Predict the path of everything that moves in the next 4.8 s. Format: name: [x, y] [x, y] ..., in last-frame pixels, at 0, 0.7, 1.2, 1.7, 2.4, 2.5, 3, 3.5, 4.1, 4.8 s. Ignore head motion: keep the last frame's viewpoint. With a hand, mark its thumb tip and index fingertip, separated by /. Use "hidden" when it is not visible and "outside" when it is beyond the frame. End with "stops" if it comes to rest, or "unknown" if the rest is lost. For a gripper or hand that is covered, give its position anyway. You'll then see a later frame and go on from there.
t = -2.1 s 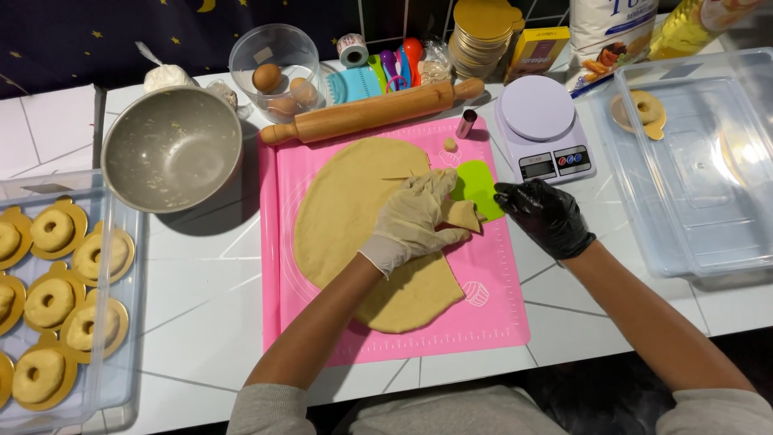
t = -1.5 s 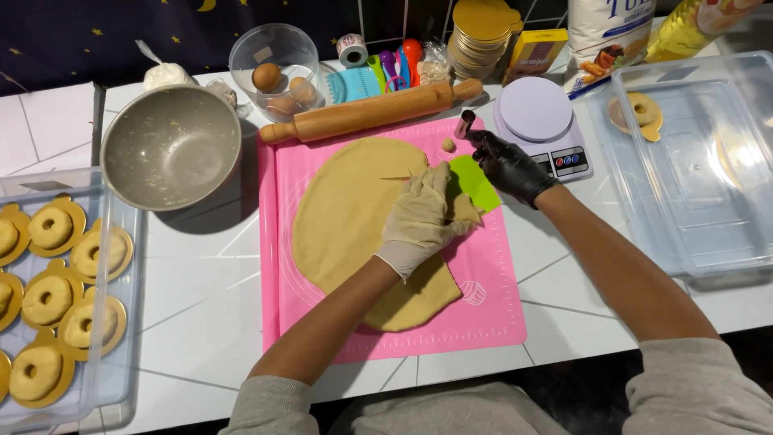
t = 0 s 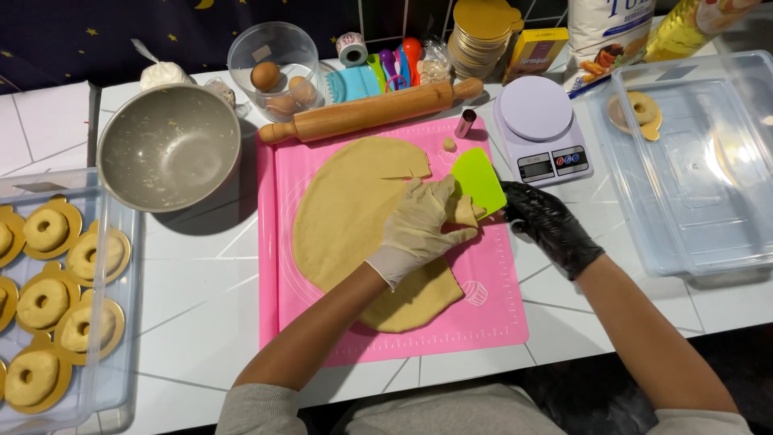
green plastic dough scraper: [478, 182] [524, 192] [509, 224] [512, 208] [478, 194] [474, 195] [456, 171] [482, 210] [516, 225] [472, 185]
thick portion of dough: [464, 211] [457, 212] [455, 211] [460, 211] [455, 211] [455, 211] [451, 207] [451, 207] [452, 210] [422, 171]
pointed dough scrap: hidden hidden hidden hidden hidden hidden hidden hidden [487, 226] [458, 162]
left hand: [474, 233]/[457, 197] [451, 228]/[444, 194] [445, 228]/[432, 199] [451, 222]/[442, 209] [451, 224]/[440, 210] [452, 223]/[441, 209] [451, 224]/[442, 205] [448, 222]/[440, 196] [442, 223]/[436, 204] [406, 166]/[401, 162]
right hand: [518, 195]/[505, 183] [524, 215]/[535, 187] [524, 243]/[535, 213] [495, 233]/[511, 196] [479, 216]/[488, 177] [478, 214]/[487, 177] [467, 190]/[466, 156] [490, 213]/[487, 183] [518, 221]/[512, 211] [476, 199]/[471, 185]

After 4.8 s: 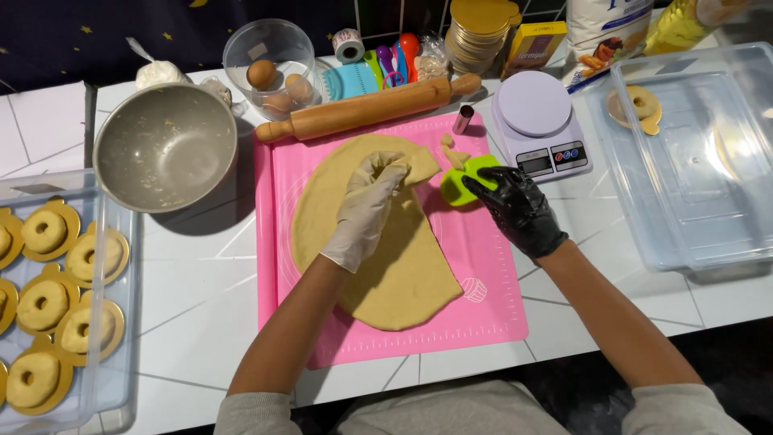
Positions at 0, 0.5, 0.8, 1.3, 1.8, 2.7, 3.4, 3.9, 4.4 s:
green plastic dough scraper: [470, 180] [475, 203] [479, 203] [479, 203] [479, 203] [479, 203] [479, 203] [479, 203] [487, 195]
thick portion of dough: [419, 167] [419, 165] [457, 205] [536, 103] [540, 103] [540, 103] [514, 162] [467, 233] [470, 234]
left hand: [404, 162]/[398, 158] [407, 159]/[398, 158] [444, 197]/[438, 183] [386, 166]/[389, 167] [360, 160]/[375, 163] [359, 163]/[369, 157] [397, 172]/[400, 169] [460, 245]/[451, 220] [457, 254]/[458, 221]
right hand: [474, 194]/[469, 180] [488, 221]/[478, 210] [473, 215]/[474, 180] [544, 102]/[553, 84] [617, 121]/[591, 114] [554, 116]/[558, 78] [507, 183]/[507, 146] [506, 213]/[510, 196] [483, 205]/[487, 185]

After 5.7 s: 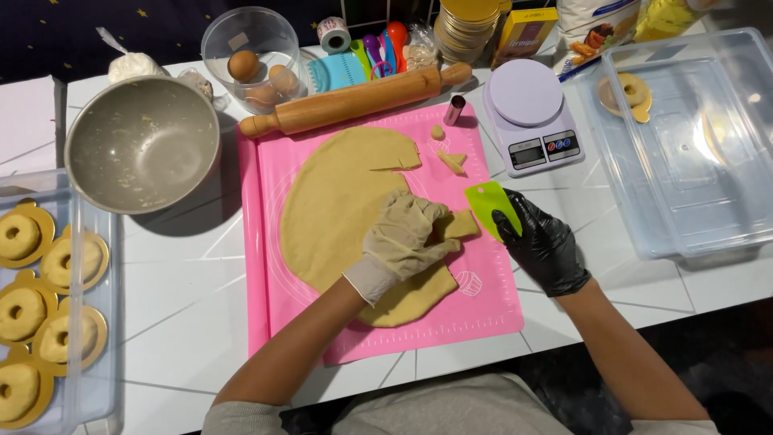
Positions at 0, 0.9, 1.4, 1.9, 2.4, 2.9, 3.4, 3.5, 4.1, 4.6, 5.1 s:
green plastic dough scraper: [493, 210] [462, 202] [492, 163] [477, 191] [429, 166] [397, 104] [386, 98] stops
thick portion of dough: [459, 225] [454, 226] [453, 224] [423, 205] [424, 203] [389, 192] [382, 167] [391, 172] [527, 94] stops
left hand: [451, 244]/[445, 213] [448, 245]/[443, 219] [449, 242]/[442, 215] [425, 222]/[414, 199] [420, 220]/[414, 197] [385, 199]/[386, 182] [386, 182]/[376, 154] [394, 180]/[383, 158] [364, 151]/[377, 161] [350, 153]/[361, 159] [350, 152]/[361, 157]
right hand: [491, 217]/[504, 193] [472, 226]/[474, 187] [500, 179]/[499, 164] [490, 194]/[495, 170] [431, 183]/[436, 151] [405, 99]/[405, 81] [397, 158]/[398, 138] [395, 190]/[394, 170] [598, 68]/[583, 78] [632, 106]/[589, 119] [583, 107]/[563, 116]

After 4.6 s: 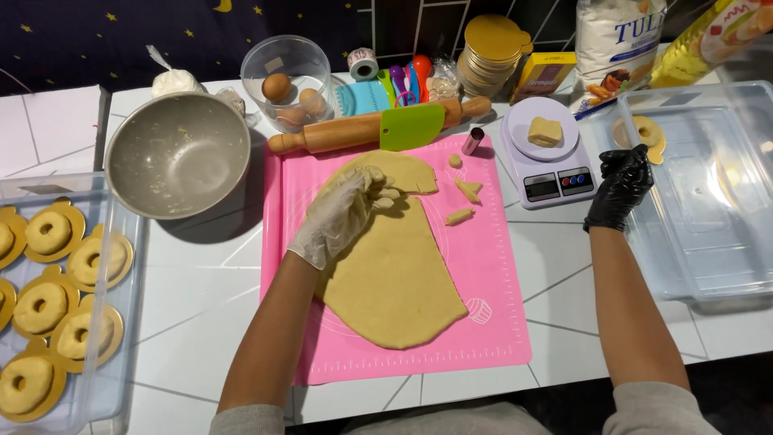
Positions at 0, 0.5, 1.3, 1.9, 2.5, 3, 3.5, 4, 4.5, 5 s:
pointed dough scrap: [469, 190] [469, 190] [467, 189] [445, 206] [519, 151] [544, 137] stops
left hand: [373, 177]/[383, 183] [374, 175]/[383, 180] [382, 179]/[390, 178] [449, 225]/[445, 207] [417, 196]/[411, 204] [402, 196]/[404, 208] [400, 184]/[408, 193] [421, 209]/[418, 220] [398, 174]/[403, 178] [380, 165]/[386, 178]
right hand: [648, 149]/[605, 158] [600, 147]/[580, 154] [468, 194]/[476, 189] [454, 217]/[450, 203] [512, 160]/[519, 148] [609, 124]/[588, 110] [642, 162]/[606, 165] [449, 218]/[454, 206] [456, 216]/[457, 200] [456, 222]/[459, 203]

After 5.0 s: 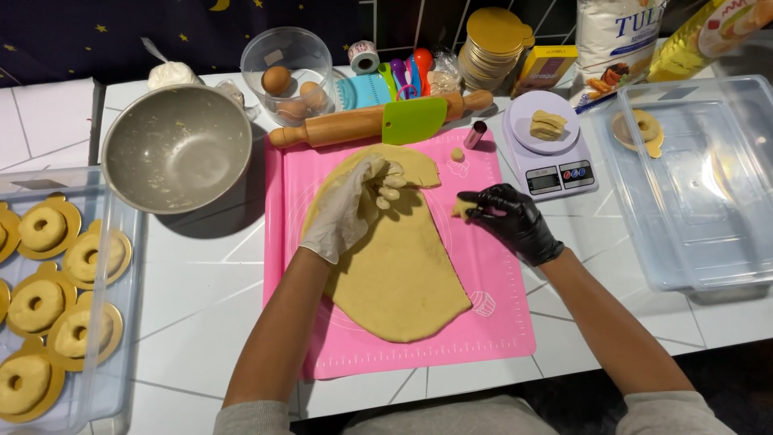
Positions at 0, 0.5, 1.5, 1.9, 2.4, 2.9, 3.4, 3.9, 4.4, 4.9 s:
thick portion of dough: [547, 124] [547, 124] [418, 175] [387, 148] [405, 145] [399, 143] [403, 134] [413, 137] [496, 151] hidden
small dough strip: [463, 208] [473, 170] stops
left hand: [383, 156]/[390, 169] [375, 157]/[391, 166] [394, 146]/[421, 160] [386, 117]/[399, 118] [393, 118]/[408, 123] [412, 137]/[411, 130] [420, 121]/[426, 130] [393, 131]/[410, 131] [332, 132]/[393, 132] [378, 154]/[411, 110]
right hand: [460, 214]/[462, 195] [494, 161]/[497, 140] [426, 173]/[431, 153] [431, 126]/[436, 95] [398, 162]/[405, 119] [382, 174]/[385, 111] [383, 157]/[386, 97] [398, 158]/[400, 109] [503, 117]/[475, 119] [535, 111]/[532, 165]

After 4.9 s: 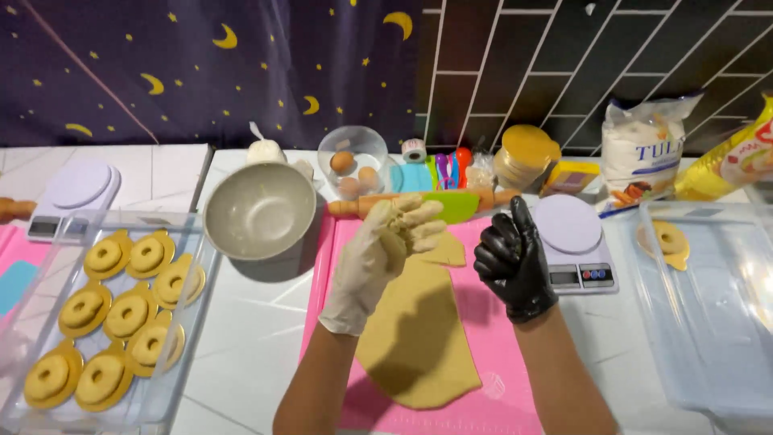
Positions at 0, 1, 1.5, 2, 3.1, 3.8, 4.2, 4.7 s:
thick portion of dough: hidden hidden [465, 252] [464, 241] [449, 242] [409, 235] [397, 246] [389, 245]
left hand: [395, 233]/[421, 204] [419, 227]/[423, 207] [409, 225]/[419, 212] [415, 225]/[419, 209] [401, 212]/[439, 219] [378, 212]/[414, 213] [386, 208]/[399, 227] [376, 214]/[396, 241]
right hand: [516, 209]/[515, 249] [458, 223]/[444, 213] [458, 214]/[456, 247] [466, 213]/[448, 231] [437, 239]/[432, 229] [486, 214]/[463, 208] [490, 213]/[468, 210] [480, 215]/[465, 212]

